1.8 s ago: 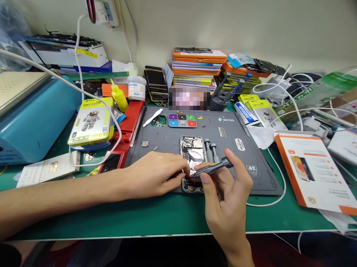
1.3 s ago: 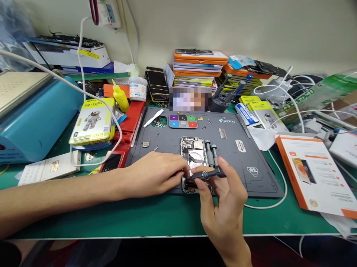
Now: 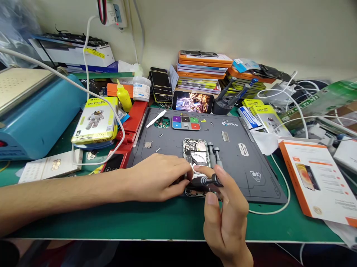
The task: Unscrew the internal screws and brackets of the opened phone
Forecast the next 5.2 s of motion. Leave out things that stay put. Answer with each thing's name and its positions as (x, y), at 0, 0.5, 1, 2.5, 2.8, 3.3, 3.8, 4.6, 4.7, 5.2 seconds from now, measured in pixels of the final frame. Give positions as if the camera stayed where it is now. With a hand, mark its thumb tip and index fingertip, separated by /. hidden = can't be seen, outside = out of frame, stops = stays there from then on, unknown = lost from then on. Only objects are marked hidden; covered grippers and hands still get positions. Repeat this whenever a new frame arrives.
slim grey precision screwdriver: (205, 180) (247, 188) (232, 167) (238, 166) stops
grey precision screwdriver with ringed grip: (212, 156) (212, 156) (212, 156) (220, 189) (213, 185) (213, 185) (210, 190) (219, 191) (221, 192) (225, 180)
left hand: (187, 181)/(185, 181) (189, 183)/(186, 184) (189, 185)/(186, 187) (187, 184)/(186, 186) (187, 183)/(187, 185) (187, 184)/(185, 185) (187, 184)/(185, 184) (193, 189)/(193, 184) (192, 190)/(193, 188) (190, 185)/(191, 188)
right hand: (204, 193)/(221, 171) (234, 189)/(290, 175) (233, 160)/(235, 154) (207, 191)/(237, 179) (203, 191)/(224, 175) (204, 190)/(224, 175) (199, 192)/(217, 180) (207, 193)/(237, 183) (207, 194)/(243, 186) (214, 182)/(244, 164)

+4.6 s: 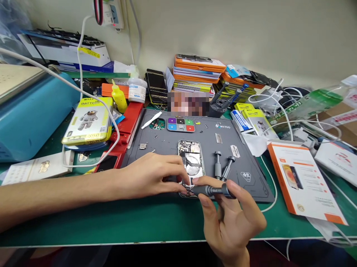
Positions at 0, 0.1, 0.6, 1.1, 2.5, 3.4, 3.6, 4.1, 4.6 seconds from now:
grey precision screwdriver with ringed grip: (211, 191) (213, 192) (216, 180) (207, 182) (214, 189) (215, 178) (215, 178) stops
left hand: (186, 189)/(187, 185) (186, 191)/(187, 189) (184, 186)/(185, 189) (184, 186)/(184, 187) (188, 189)/(186, 186) (184, 180)/(182, 181) stops
right hand: (200, 193)/(228, 183) (200, 194)/(233, 186) (207, 182)/(234, 164) (197, 185)/(213, 171) (200, 193)/(238, 186) (205, 184)/(231, 163) (205, 184)/(230, 165) (203, 186)/(228, 170) (204, 185)/(229, 170)

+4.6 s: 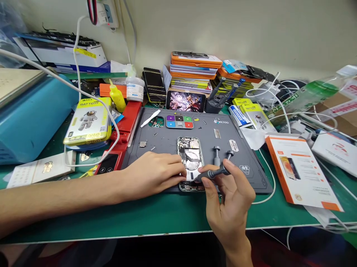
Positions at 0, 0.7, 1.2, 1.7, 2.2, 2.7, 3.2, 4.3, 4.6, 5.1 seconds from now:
grey precision screwdriver with ringed grip: (213, 174) (215, 173) (204, 176) (212, 178) (232, 179) (219, 179) (216, 182) (236, 187) stops
left hand: (184, 177)/(181, 177) (184, 177)/(181, 177) (184, 177)/(182, 177) (186, 181)/(187, 179) (186, 180)/(184, 180) (180, 177)/(176, 181) (181, 175)/(176, 179) (193, 178)/(195, 180) (200, 181)/(199, 181) (202, 181)/(202, 182)
right hand: (203, 178)/(226, 162) (205, 179)/(228, 159) (201, 185)/(214, 170) (202, 184)/(223, 168) (219, 182)/(259, 168) (210, 184)/(231, 167) (207, 186)/(225, 172) (219, 187)/(260, 179) (219, 189)/(262, 184) (220, 186)/(261, 179)

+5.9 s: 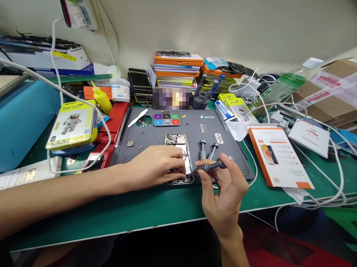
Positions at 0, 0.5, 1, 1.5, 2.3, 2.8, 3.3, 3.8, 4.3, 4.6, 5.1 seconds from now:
grey precision screwdriver with ringed grip: (209, 167) (211, 168) (211, 167) (210, 167) (201, 167) (207, 167) (216, 171) (214, 170) (213, 170) stops
right hand: (198, 173)/(221, 155) (201, 174)/(224, 155) (200, 173)/(223, 155) (201, 173)/(224, 155) (194, 175)/(212, 158) (199, 176)/(221, 156) (206, 174)/(234, 158) (204, 175)/(229, 159) (203, 173)/(229, 158) (201, 173)/(221, 156) (203, 172)/(223, 153)

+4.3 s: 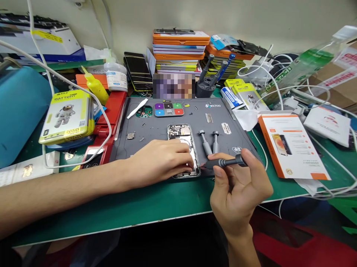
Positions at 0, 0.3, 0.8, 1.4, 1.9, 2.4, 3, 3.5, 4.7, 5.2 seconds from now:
grey precision screwdriver with ringed grip: (224, 162) (220, 161) (223, 160) (227, 159) (240, 161) (241, 162) (243, 163) (238, 164) (249, 165) (240, 163)
small black phone component: hidden hidden hidden hidden hidden (194, 171) (195, 171) (193, 165) (132, 158) (132, 158)
left hand: (191, 167)/(189, 166) (192, 168)/(191, 166) (192, 168)/(189, 166) (193, 166)/(191, 165) (193, 166)/(191, 168) (190, 164)/(191, 165) (193, 171)/(193, 170) (190, 159)/(191, 161) unknown
right hand: (212, 166)/(248, 149) (209, 165)/(236, 146) (211, 165)/(239, 144) (214, 163)/(247, 143) (227, 163)/(278, 148) (227, 163)/(271, 147) (229, 166)/(271, 151) (227, 165)/(262, 146) (235, 168)/(280, 152) (233, 168)/(275, 149)

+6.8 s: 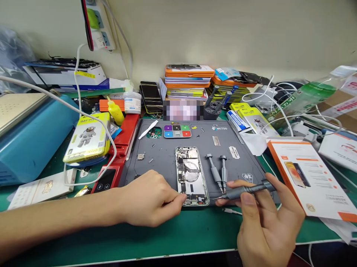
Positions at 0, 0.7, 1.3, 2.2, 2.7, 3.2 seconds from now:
grey precision screwdriver with ringed grip: (247, 191) (249, 191) (250, 192) (248, 191) (239, 189) (228, 184)
left hand: (182, 200)/(159, 206) (184, 188)/(170, 196) (184, 195)/(187, 196) (187, 206)/(187, 196) (188, 203)/(189, 197) (187, 202)/(186, 197)
right hand: (243, 191)/(264, 176) (242, 194)/(270, 177) (237, 192)/(270, 175) (237, 192)/(267, 175) (228, 189)/(253, 170) (220, 187)/(242, 168)

